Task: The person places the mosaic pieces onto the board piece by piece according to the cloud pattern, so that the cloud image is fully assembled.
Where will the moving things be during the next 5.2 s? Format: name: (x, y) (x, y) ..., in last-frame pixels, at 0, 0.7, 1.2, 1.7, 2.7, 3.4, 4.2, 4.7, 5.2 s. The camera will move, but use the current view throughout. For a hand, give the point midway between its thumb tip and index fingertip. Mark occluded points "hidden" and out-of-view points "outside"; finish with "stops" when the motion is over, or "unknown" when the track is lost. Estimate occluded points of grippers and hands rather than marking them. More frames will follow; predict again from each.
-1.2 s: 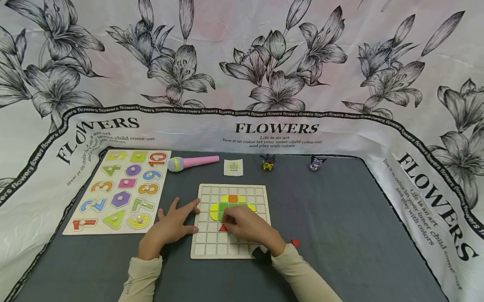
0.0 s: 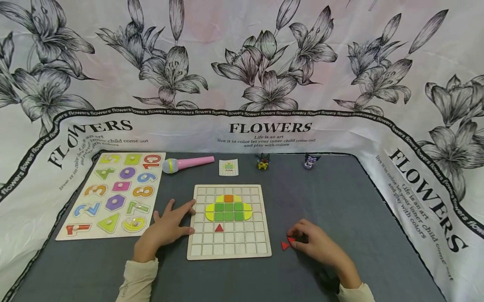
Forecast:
red triangle mosaic piece: (291, 241) (287, 232) (259, 225) (235, 225) (227, 229) stops
right hand: (290, 238) (289, 228) (263, 222) (239, 222) (231, 226) (220, 227) (250, 221) (283, 235) (283, 242)

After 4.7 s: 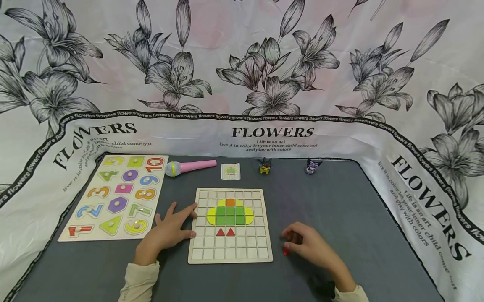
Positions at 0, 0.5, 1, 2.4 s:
red triangle mosaic piece: (286, 251) (285, 251) (271, 238) (240, 232)
right hand: (285, 239) (284, 247) (276, 233) (245, 228)

